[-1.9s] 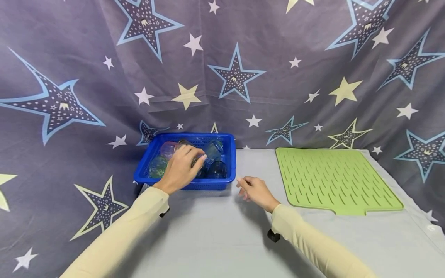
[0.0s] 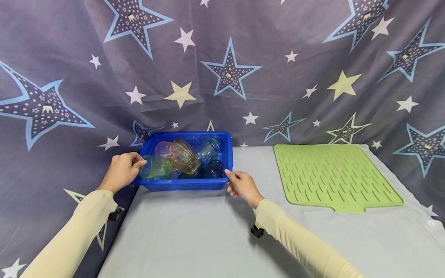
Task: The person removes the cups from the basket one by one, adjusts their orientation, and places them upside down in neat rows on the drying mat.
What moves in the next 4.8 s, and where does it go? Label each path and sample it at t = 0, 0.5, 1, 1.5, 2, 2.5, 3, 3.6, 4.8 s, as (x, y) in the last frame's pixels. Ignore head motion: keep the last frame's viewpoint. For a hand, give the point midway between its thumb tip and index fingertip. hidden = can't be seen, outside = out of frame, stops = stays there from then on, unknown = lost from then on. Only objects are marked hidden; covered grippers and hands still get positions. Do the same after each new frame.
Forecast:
light green glass cup: (156, 167) (168, 166) (201, 166) (220, 164) (249, 160) (268, 158) (290, 150) (320, 149) (351, 148)
left hand: (140, 163) (155, 163) (186, 164) (207, 164) (225, 180) stops
right hand: (221, 177) (222, 179) (211, 171) (222, 162) (249, 158) (269, 154) (291, 147) (321, 146) (353, 145)

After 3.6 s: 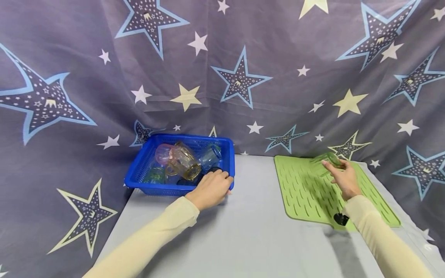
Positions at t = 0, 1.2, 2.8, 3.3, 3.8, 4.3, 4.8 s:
light green glass cup: (325, 163) (354, 164) stops
right hand: (324, 160) (355, 161) (355, 166) unknown

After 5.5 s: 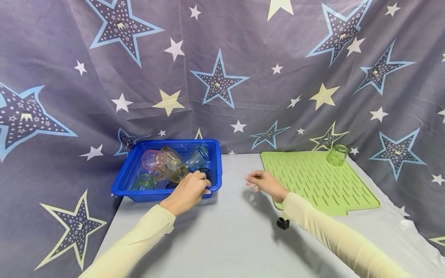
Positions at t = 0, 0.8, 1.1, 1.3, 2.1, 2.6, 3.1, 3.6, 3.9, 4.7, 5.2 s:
pink glass cup: (152, 160) (152, 160) (152, 160) (152, 160) (152, 160) (151, 160) (149, 153) (151, 147) (156, 146) (176, 150) (196, 155)
left hand: (206, 188) (188, 166) (163, 154) (149, 151) (140, 158) (142, 161) (135, 154) (138, 150) (143, 149) (163, 153) (181, 158)
right hand: (239, 178) (209, 186) (210, 186) (210, 186) (210, 185) (210, 185) (211, 185) (211, 185) (211, 185) (212, 184) (220, 166)

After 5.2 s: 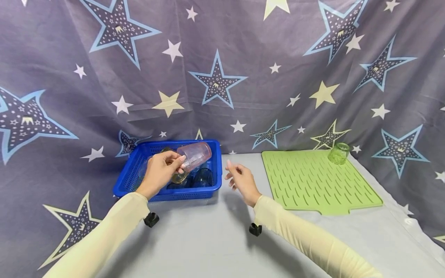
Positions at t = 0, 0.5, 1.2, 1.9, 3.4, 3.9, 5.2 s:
pink glass cup: (195, 155) (213, 165) (233, 162) (261, 156) (303, 152) (314, 153) (318, 154)
left hand: (180, 159) (197, 166) (209, 185) (209, 189) stops
right hand: (219, 166) (212, 167) (230, 162) (258, 157) (302, 151) (311, 153) (318, 156)

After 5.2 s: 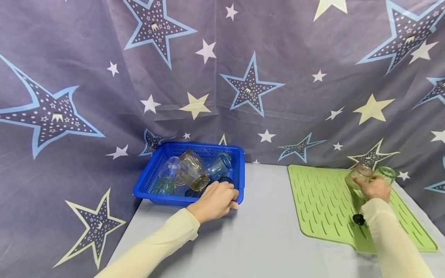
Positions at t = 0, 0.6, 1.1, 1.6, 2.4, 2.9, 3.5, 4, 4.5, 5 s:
left hand: (230, 204) (230, 205) (231, 205) (231, 204) (228, 194) (219, 177) (183, 160) (176, 168) (177, 172) (177, 172)
right hand: (356, 176) (354, 179) (358, 186) unknown

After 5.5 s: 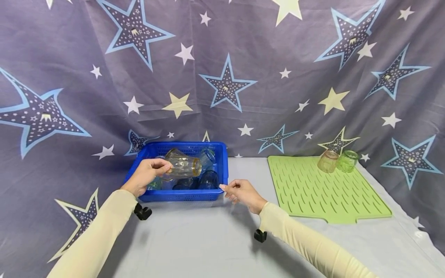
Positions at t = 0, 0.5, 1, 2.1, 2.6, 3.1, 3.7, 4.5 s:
tall amber glass cup: (184, 168) (202, 170) (218, 171) (253, 161) (269, 158) (287, 157) (298, 159) (308, 161)
left hand: (168, 165) (184, 168) (199, 171) (216, 190) stops
right hand: (218, 188) (214, 178) (219, 170) (250, 161) (266, 158) (283, 154) (296, 154) (305, 158)

